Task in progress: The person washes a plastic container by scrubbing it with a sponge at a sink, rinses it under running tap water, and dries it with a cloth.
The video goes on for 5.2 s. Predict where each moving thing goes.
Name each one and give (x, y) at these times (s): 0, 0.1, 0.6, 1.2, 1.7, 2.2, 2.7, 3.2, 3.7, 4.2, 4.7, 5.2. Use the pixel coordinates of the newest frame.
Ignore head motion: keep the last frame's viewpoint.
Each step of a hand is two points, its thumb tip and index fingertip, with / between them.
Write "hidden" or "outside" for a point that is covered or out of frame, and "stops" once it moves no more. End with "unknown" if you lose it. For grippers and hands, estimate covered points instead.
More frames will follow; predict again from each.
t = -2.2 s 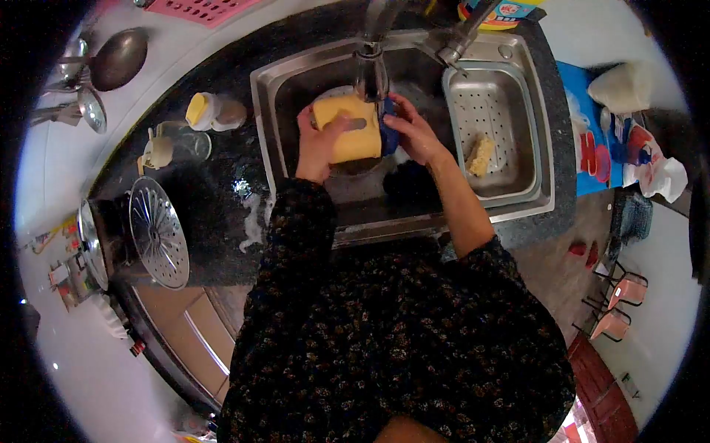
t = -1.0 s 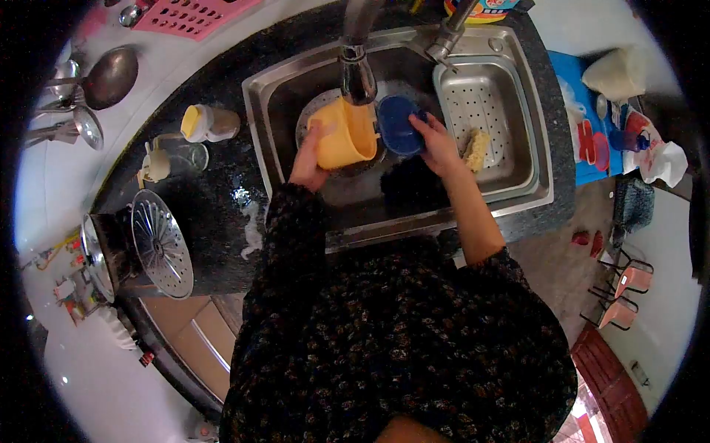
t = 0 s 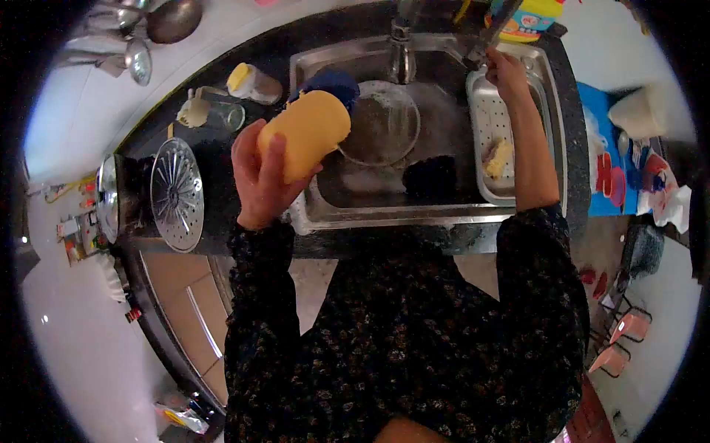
yellow plastic container with hinged blue lid: (308, 127) (302, 136) (214, 290) (258, 431) outside outside outside outside outside outside stops
green and white zigzag cloth: hidden hidden hidden hidden (189, 426) (189, 426) (189, 426) (189, 426) (189, 426) (189, 426) (205, 424) (203, 424)
metal faucet handle: (485, 60) (488, 61) (437, 96) hidden hidden hidden hidden hidden hidden hidden hidden hidden
left hand: (311, 164)/(281, 134) (306, 170)/(277, 148) (244, 293)/(201, 338) (272, 426)/(264, 442) outside outside outside outside outside outside stops
right hand: (489, 46)/(485, 55) (496, 46)/(491, 54) (441, 145)/(442, 115) (271, 314)/(252, 310) (219, 329)/(208, 328) (193, 341)/(189, 340) (195, 366)/(193, 364) (233, 441)/(242, 442) outside outside (200, 435)/(198, 439) outside

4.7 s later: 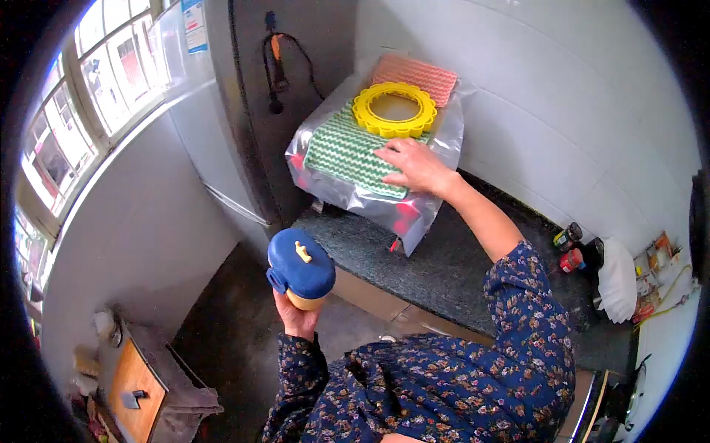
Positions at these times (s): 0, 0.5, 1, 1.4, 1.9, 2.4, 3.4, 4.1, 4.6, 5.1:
yellow plastic container with hinged blue lid: (302, 270) (293, 265) (290, 263) (284, 290) (276, 309) (263, 289) (300, 333) (267, 325) (238, 319) (227, 345)
green and white zigzag cloth: (357, 153) (365, 158) (390, 191) (296, 235) (304, 252) (353, 231) (266, 272) (314, 263) (325, 299) (271, 274)
left hand: (272, 279)/(295, 258) (269, 279)/(290, 257) (260, 277)/(286, 253) (256, 290)/(262, 267) (245, 306)/(240, 280) (233, 311)/(251, 277) (259, 327)/(266, 304) (239, 346)/(243, 318) (237, 354)/(219, 330) (242, 351)/(210, 352)
right hand: (385, 179)/(379, 153) (361, 138)/(355, 147) (358, 225)/(333, 210) (298, 287)/(274, 274) (299, 308)/(283, 279) (334, 292)/(326, 280) (257, 328)/(242, 322) (289, 322)/(273, 312) (286, 355)/(266, 343) (250, 338)/(237, 322)

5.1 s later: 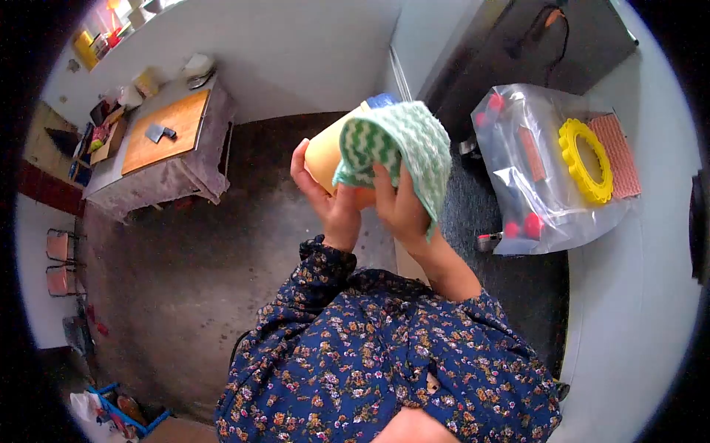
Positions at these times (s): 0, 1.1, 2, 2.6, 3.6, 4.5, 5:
yellow plastic container with hinged blue lid: (339, 148) (373, 119) (377, 153) (349, 124) (385, 148) (353, 170) (331, 189)
green and white zigzag cloth: (402, 150) (430, 141) (417, 136) (426, 137) (433, 139) (407, 172) (359, 153)
left hand: (349, 169)/(302, 143) (323, 133)/(365, 112) (342, 151)/(355, 135) (344, 155)/(360, 138) (345, 151)/(348, 127) (301, 178)/(351, 143) (303, 163)/(339, 138)
right hand: (375, 164)/(385, 136) (368, 159)/(425, 110) (423, 98)/(390, 98) (382, 154)/(390, 138) (434, 128)/(420, 98) (405, 125)/(381, 126) (353, 176)/(379, 137)

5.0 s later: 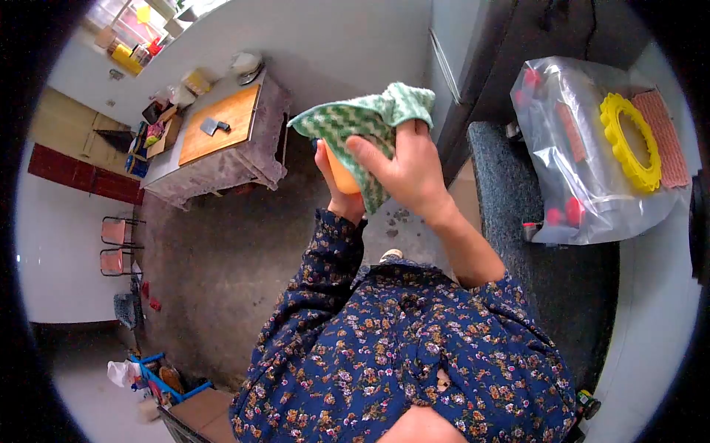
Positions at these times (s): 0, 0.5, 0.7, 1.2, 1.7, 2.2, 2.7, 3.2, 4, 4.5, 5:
yellow plastic container with hinged blue lid: (344, 166) (367, 146) (371, 137) (371, 124) (354, 129) (366, 147) (378, 166) (369, 171) (403, 185) (408, 163) (414, 177)
green and white zigzag cloth: (364, 127) (430, 132) (428, 128) (408, 187) (400, 96) (390, 160) (375, 201) (411, 216) (416, 233) (411, 179) (411, 222)
left hand: (311, 141)/(352, 116) (309, 134)/(361, 113) (313, 130)/(361, 107) (394, 167)/(374, 113) (403, 177)/(386, 131) (390, 191)/(373, 145) (387, 199)/(381, 162) (384, 198)/(371, 156) (372, 173)/(414, 160) (363, 164)/(411, 162) (371, 162)/(414, 157)
right hand: (356, 151)/(387, 110) (443, 104)/(424, 97) (445, 113)/(415, 104) (432, 149)/(411, 143) (397, 101)/(391, 97) (366, 149)/(364, 154) (357, 266)/(348, 219) (421, 214)/(398, 186) (455, 238)/(456, 228) (407, 196)/(401, 187) (413, 249)/(411, 232)

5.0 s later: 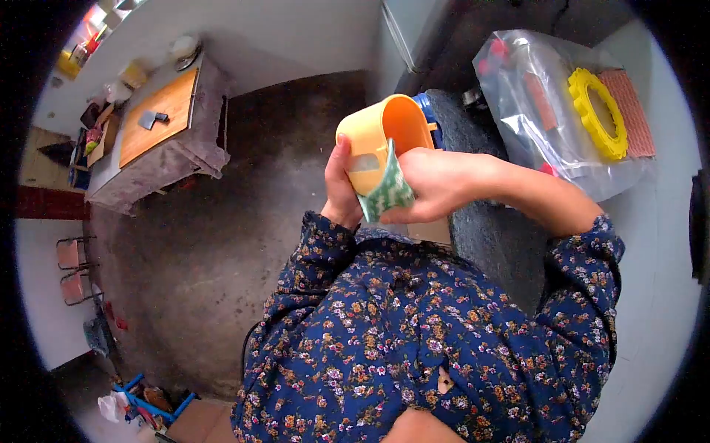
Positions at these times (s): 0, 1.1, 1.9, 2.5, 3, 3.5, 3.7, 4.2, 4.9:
yellow plastic container with hinged blue lid: (383, 144) (377, 143) (377, 145) (336, 125) (376, 108) (355, 128) (383, 140) (379, 149) (383, 144)
green and white zigzag cloth: (386, 190) (406, 176) (409, 197) (531, 151) (360, 162) (468, 80) (438, 100) (392, 128) (429, 167)
left hand: (337, 132)/(380, 124) (336, 126)/(383, 115) (325, 127)/(374, 112) (277, 133)/(322, 101) (318, 135)/(376, 118) (304, 135)/(344, 111) (355, 138)/(381, 117) (337, 141)/(378, 126) (338, 131)/(378, 117)
right hand: (393, 218)/(386, 201) (395, 158)/(394, 150) (415, 189)/(412, 188) (576, 144)/(544, 125) (355, 105)/(324, 145) (468, 84)/(446, 73) (419, 82)/(357, 115) (369, 222)/(376, 198) (419, 224)/(438, 185)

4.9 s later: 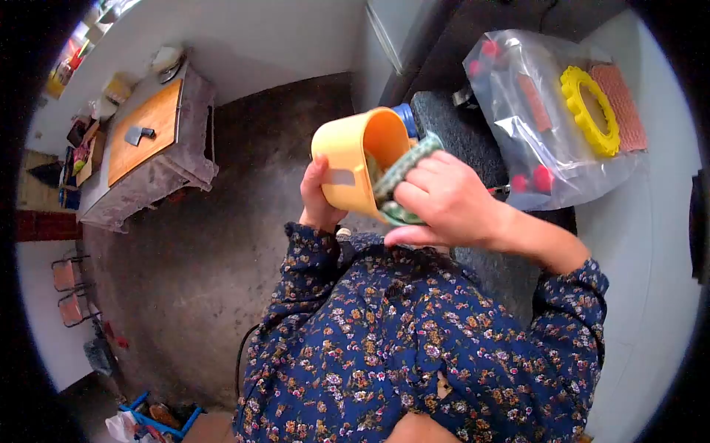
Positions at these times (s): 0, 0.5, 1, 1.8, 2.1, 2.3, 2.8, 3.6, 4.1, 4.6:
yellow plastic container with hinged blue lid: (358, 158) (329, 169) (320, 181) (294, 150) (305, 152) (316, 148) (348, 144) (358, 144) (361, 139) (368, 133)
green and white zigzag cloth: (402, 181) (405, 152) (384, 135) (389, 138) (440, 164) (426, 190) (414, 158) (428, 153) (420, 152) (420, 151)
left hand: (312, 150)/(353, 130) (291, 161)/(336, 136) (284, 166)/(320, 139) (286, 151)/(306, 130) (293, 153)/(323, 129) (291, 150)/(326, 132) (302, 145)/(338, 129) (328, 148)/(338, 124) (375, 153)/(322, 109) (390, 157)/(329, 107)
right hand: (394, 237)/(411, 198) (432, 204)/(417, 144) (370, 86)/(378, 101) (399, 167)/(404, 155) (446, 120)/(441, 119) (423, 132)/(408, 122) (413, 124)/(402, 121) (397, 170)/(421, 114) (388, 170)/(414, 122) (390, 169)/(422, 121)

